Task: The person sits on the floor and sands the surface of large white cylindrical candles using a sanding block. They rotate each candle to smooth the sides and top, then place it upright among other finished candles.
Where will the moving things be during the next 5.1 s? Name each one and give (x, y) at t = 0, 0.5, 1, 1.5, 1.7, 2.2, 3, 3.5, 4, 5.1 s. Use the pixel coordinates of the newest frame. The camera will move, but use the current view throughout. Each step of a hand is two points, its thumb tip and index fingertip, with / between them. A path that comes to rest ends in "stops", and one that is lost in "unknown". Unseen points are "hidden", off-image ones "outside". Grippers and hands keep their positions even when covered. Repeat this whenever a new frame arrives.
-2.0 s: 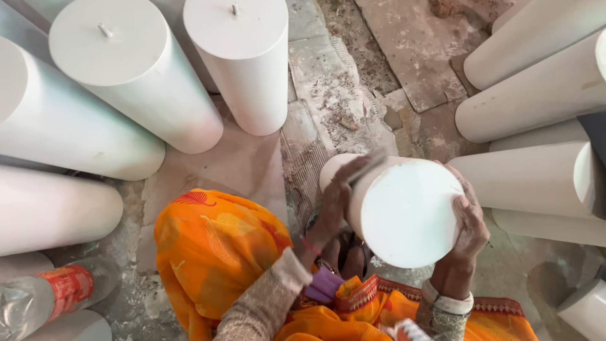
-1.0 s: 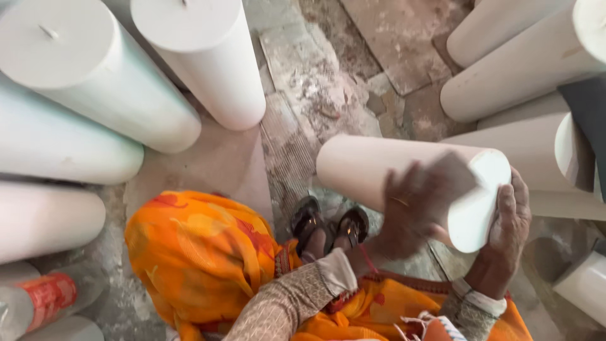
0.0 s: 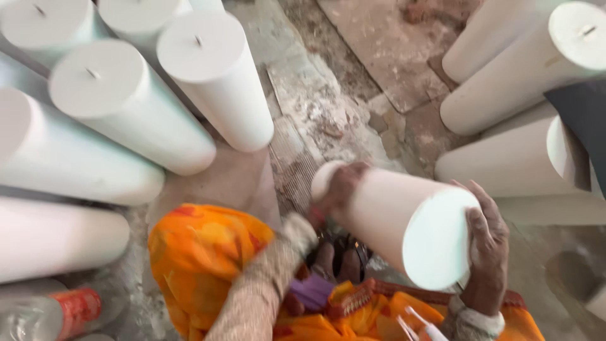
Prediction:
large white cylindrical candle: (398, 218) (396, 230) (397, 237) (398, 237) (397, 233) (405, 244) (390, 199) (379, 194) (388, 208) (372, 214)
flat grey sanding block: (354, 172) (336, 169) (358, 182) (397, 199) (325, 172) (328, 175) (304, 156) (465, 199) (370, 172) (324, 161)
left hand: (376, 165)/(383, 160) (358, 165)/(362, 165) (372, 187)/(375, 183) (397, 209)/(401, 196) (346, 163)/(345, 159) (337, 167)/(335, 168) (300, 156)/(304, 158) (436, 228)/(437, 192) (380, 192)/(375, 163) (341, 166)/(335, 142)
right hand: (476, 209)/(475, 186) (481, 220)/(470, 195) (491, 231)/(483, 201) (494, 225)/(484, 198) (497, 220)/(477, 196) (514, 293)/(489, 282) (497, 189)/(487, 175) (471, 198)/(486, 177) (489, 207)/(489, 190) (476, 226)/(477, 204)

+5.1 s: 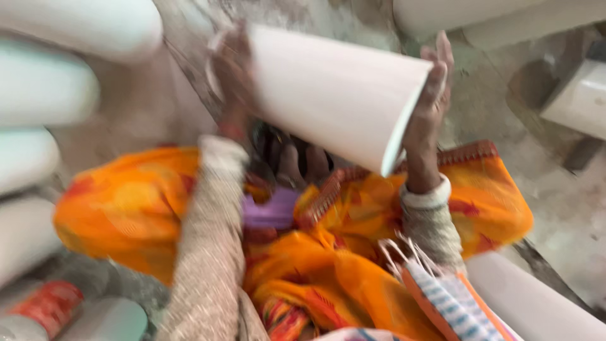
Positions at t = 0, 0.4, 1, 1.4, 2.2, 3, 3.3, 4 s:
large white cylindrical candle: (322, 95) (326, 95) (328, 100) (327, 89) (328, 110) (322, 103) (322, 93) (326, 71)
flat grey sanding block: (241, 38) (265, 44) (252, 37) (417, 119) (240, 47) (223, 43) (212, 48) (208, 55)
left hand: (267, 39)/(247, 2) (283, 64)/(274, 36) (263, 50)/(262, 30) (377, 137)/(378, 94) (261, 51)/(250, 21) (232, 49)/(219, 29) (219, 44)/(209, 26) (206, 49)/(211, 52)
right hand: (445, 76)/(445, 42) (443, 86)/(442, 54) (447, 87)/(445, 47) (444, 88)/(444, 60) (433, 99)/(435, 56) (445, 85)/(434, 58) (442, 80)/(423, 59) (456, 46)/(467, 5)

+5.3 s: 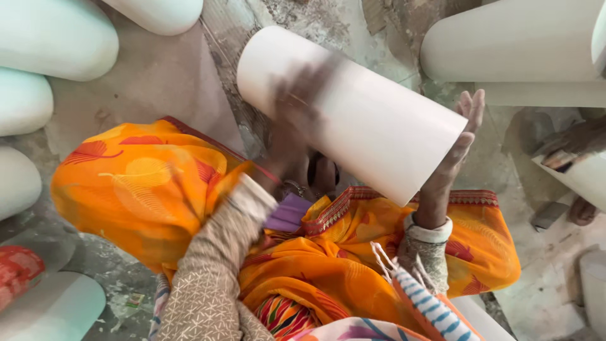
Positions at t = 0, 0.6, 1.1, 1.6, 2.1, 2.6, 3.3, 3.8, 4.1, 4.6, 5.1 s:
large white cylindrical candle: (352, 114) (370, 105) (366, 106) (377, 105) (382, 99) (381, 90) (388, 102) (369, 105) (369, 101) (363, 104) (344, 121)
flat grey sanding block: (322, 78) (263, 36) (304, 46) (401, 80) (336, 120) (264, 164) (326, 89) (273, 32) (433, 131) (421, 93) (257, 51)
left hand: (324, 109)/(324, 79) (272, 52)/(271, 22) (312, 74)/(315, 46) (384, 117)/(391, 80) unknown
right hand: (465, 134)/(479, 95) (487, 124)/(480, 95) (488, 127)/(484, 97) (502, 126)/(487, 95) (479, 132)/(502, 109) (469, 114)/(509, 100) (478, 129)/(485, 99) (497, 131)/(489, 97) (502, 131)/(488, 97) (485, 130)/(491, 92) (456, 122)/(447, 98)

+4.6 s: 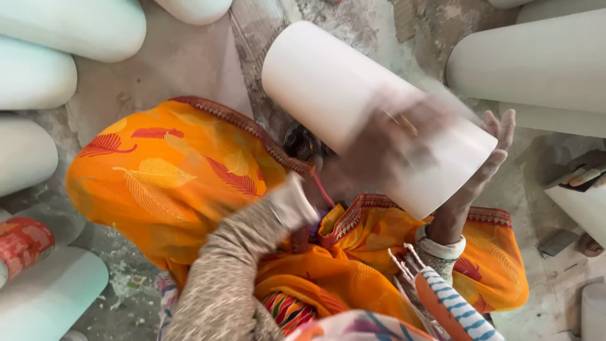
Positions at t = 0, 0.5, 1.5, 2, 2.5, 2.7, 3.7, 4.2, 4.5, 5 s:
large white cylindrical candle: (379, 114) (358, 128) (366, 102) (375, 124) (381, 122) (376, 121) (340, 15) (357, 36) (353, 69) (353, 69)
flat grey sanding block: (440, 112) (279, 51) (470, 114) (401, 74) (301, 28) (267, 57) outside (395, 35) (383, 104) (364, 215)
left hand: (413, 135)/(424, 100) (294, 46)/(292, 30) (419, 137)/(437, 111) (383, 92)/(390, 70) (303, 37)/(296, 14) (259, 48)/(281, 58) (315, 43)/outside (388, 99)/(390, 14) unknown
right hand: (501, 156)/(512, 116) (472, 142)/(465, 116) (501, 114)/(515, 73) (486, 137)/(503, 95) (486, 136)/(465, 121) (477, 146)/(446, 134) (357, 51)/(339, 41) (447, 54)/(459, 5) (474, 75)/(498, 42) (377, 230)/(382, 208)

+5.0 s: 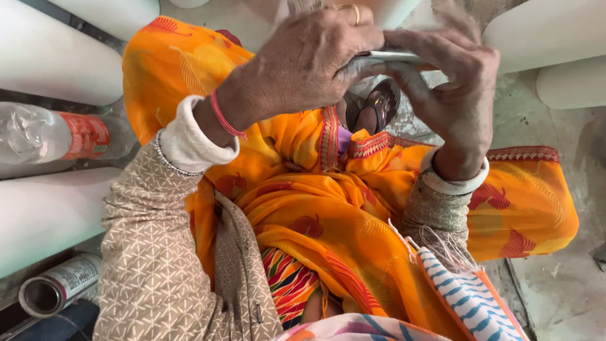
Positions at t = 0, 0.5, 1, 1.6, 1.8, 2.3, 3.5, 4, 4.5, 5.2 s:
large white cylindrical candle: (390, 11) (390, 11) (390, 11) (390, 11) (390, 11) outside outside outside outside outside
flat grey sanding block: (388, 57) (486, 37) (448, 31) (519, 2) outside outside hidden outside outside outside
left hand: (370, 63)/(367, 41) (281, 129)/(286, 130) (313, 180)/(315, 171) (376, 168)/(386, 162) (365, 79)/(381, 75) outside outside outside outside outside
right hand: (400, 62)/(406, 35) (503, 33)/(508, 36) (453, 33)/(468, 27) (517, 18)/outside outside (438, 50)/outside outside outside outside outside

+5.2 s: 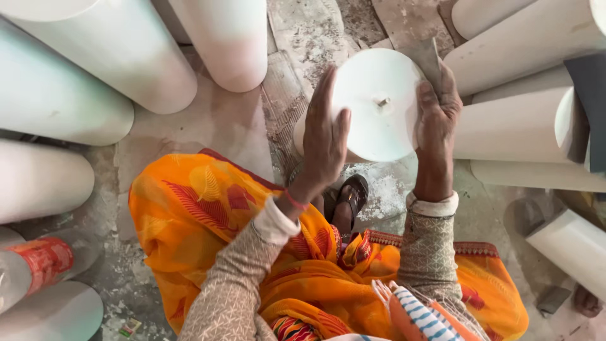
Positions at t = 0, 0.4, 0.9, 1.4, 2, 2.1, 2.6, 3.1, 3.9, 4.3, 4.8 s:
large white cylindrical candle: (367, 112) (367, 108) (369, 107) (364, 107) (368, 110) (369, 108) (367, 112) (358, 112) (279, 135) (225, 151) (234, 183)
flat grey sanding block: (426, 64) (420, 60) (419, 61) (417, 64) (407, 69) (382, 38) (416, 60) (401, 147) (390, 147) (367, 137) (270, 102)
left hand: (345, 109)/(334, 70) (354, 156)/(342, 118) (336, 115)/(325, 82) (347, 89)/(330, 61) (351, 84)/(337, 58) (352, 82)/(337, 56) (379, 130)/(327, 81) (374, 102)/(344, 34) unknown
right hand: (423, 86)/(430, 61) (420, 81)/(429, 53) (419, 82)/(426, 54) (423, 78)/(428, 56) (400, 105)/(392, 71) (376, 66)/(363, 36) (435, 82)/(418, 56) (423, 146)/(408, 125) (403, 139)/(389, 130) (378, 131)/(365, 119) (285, 118)/(267, 97)

